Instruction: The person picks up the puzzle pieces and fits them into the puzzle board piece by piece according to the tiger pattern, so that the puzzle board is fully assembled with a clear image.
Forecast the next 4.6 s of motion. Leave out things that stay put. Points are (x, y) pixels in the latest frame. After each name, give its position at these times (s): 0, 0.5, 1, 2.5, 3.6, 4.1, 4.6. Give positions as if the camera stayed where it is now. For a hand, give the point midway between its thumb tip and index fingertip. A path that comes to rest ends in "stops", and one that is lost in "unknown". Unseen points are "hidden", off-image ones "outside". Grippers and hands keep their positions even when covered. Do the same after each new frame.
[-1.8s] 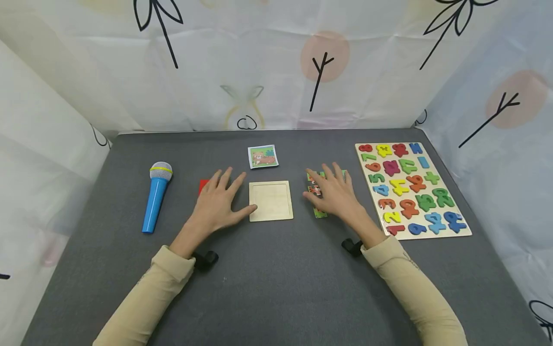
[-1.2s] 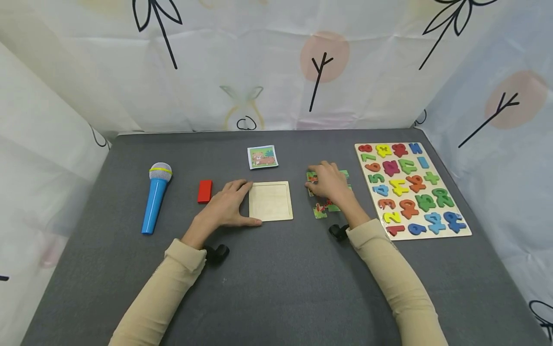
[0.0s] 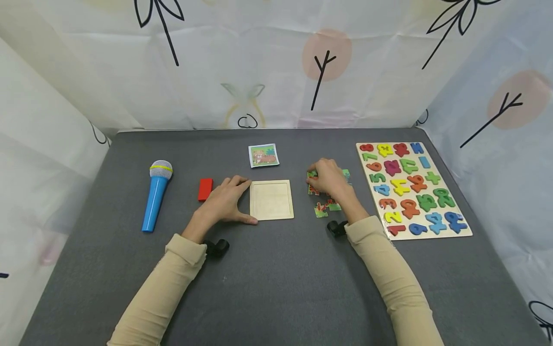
green and orange corner puzzle piece: (313, 174) (308, 171) (288, 172) (261, 188) stops
right hand: (306, 176) (302, 172) (280, 173) (256, 189) (259, 190) (261, 185) (291, 172)

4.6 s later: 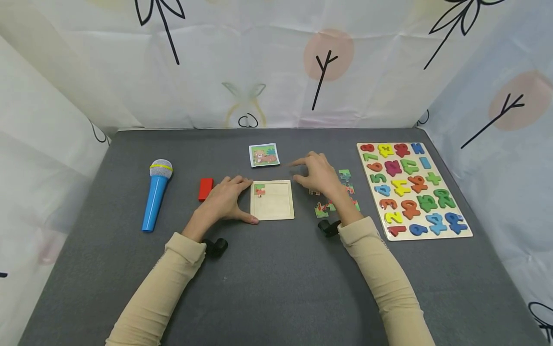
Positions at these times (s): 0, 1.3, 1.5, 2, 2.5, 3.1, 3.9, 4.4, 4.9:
green and orange edge puzzle piece: hidden (327, 175) (327, 174) (327, 174) (325, 173) (307, 175) (274, 186) (270, 187) (270, 188)
right hand: (292, 171) (321, 176) (321, 176) (320, 176) (318, 175) (300, 176) (266, 187) stops

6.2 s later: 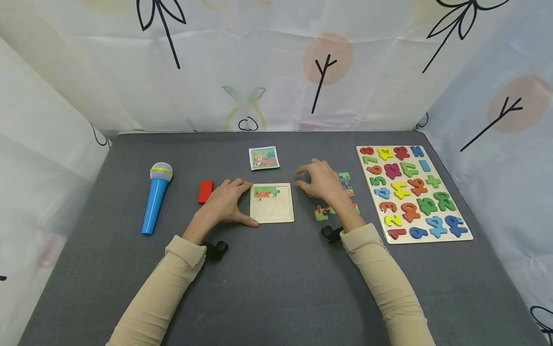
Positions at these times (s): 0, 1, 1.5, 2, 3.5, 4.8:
green and blue corner puzzle piece: (345, 177) (344, 176) (344, 176) (344, 177) (306, 178) (283, 190)
right hand: (295, 179) (335, 177) (337, 178) (337, 177) (297, 180) (276, 192)

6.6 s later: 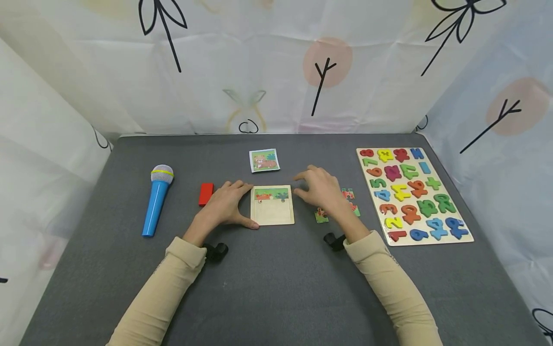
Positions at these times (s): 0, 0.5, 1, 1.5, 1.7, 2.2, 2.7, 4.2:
tiger face edge puzzle piece: hidden (315, 194) (315, 193) (315, 193) (315, 193) (309, 192) (287, 193) (260, 204)
right hand: (292, 187) (308, 192) (307, 195) (307, 194) (308, 194) (303, 194) (281, 196) (259, 206)

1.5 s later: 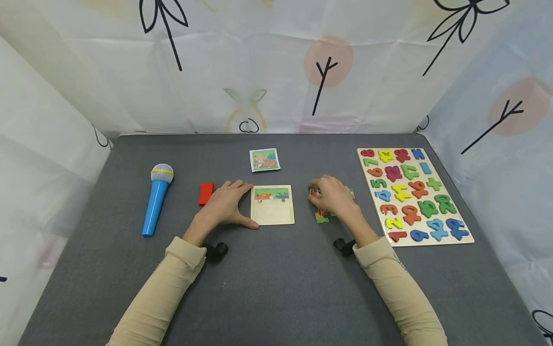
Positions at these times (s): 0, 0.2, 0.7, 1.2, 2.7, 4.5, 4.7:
tiger face edge puzzle piece: (315, 193) (315, 193) (310, 192) (288, 193) (261, 203) stops
right hand: (308, 194) (308, 194) (304, 194) (281, 196) (259, 206) (322, 196) (323, 196)

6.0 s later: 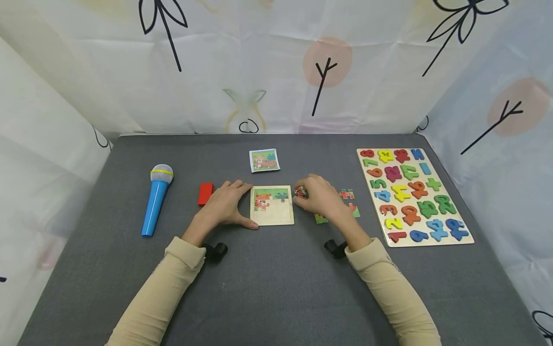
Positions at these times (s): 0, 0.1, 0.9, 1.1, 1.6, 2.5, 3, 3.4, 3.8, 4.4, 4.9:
orange tiger body puzzle piece: (302, 191) (296, 191) (270, 202) stops
orange and teal edge puzzle piece: (347, 194) (347, 194) (347, 194) (347, 194) (347, 194) (347, 194) (347, 194) (347, 194) (346, 194) (346, 194) (329, 192)
right hand: (292, 196) (286, 196) (262, 205) (264, 205) (266, 206) (275, 198) (314, 187) (338, 185) (345, 190) (340, 194) (323, 193)

